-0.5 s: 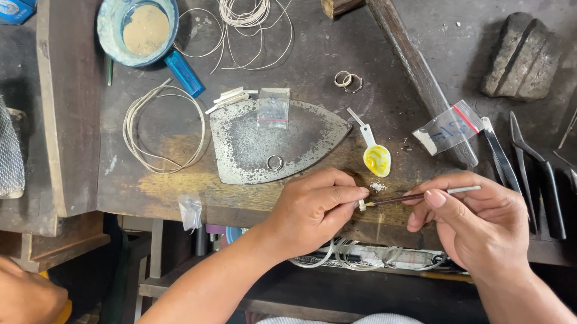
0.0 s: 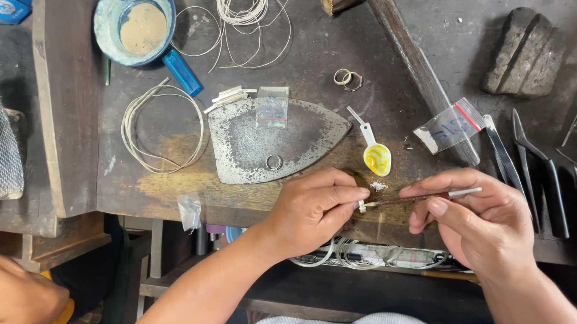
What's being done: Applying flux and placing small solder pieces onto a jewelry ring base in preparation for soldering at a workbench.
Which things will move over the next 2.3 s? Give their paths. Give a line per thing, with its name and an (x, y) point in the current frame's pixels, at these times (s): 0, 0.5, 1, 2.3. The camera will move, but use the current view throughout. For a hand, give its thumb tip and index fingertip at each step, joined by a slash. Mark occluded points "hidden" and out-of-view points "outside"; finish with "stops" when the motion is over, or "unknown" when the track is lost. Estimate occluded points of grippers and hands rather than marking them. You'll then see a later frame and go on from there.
small silver ring base: (362, 206) (364, 204) (366, 194) (367, 194)
thin brown flux brush with white end: (424, 196) (432, 193) stops
left hand: (356, 198)/(366, 194) (358, 198)/(364, 194) (367, 205)/(364, 200) (368, 204)/(365, 202)
right hand: (432, 206)/(422, 187) (444, 197)/(432, 185) (443, 191)/(434, 186) (445, 191)/(436, 186)

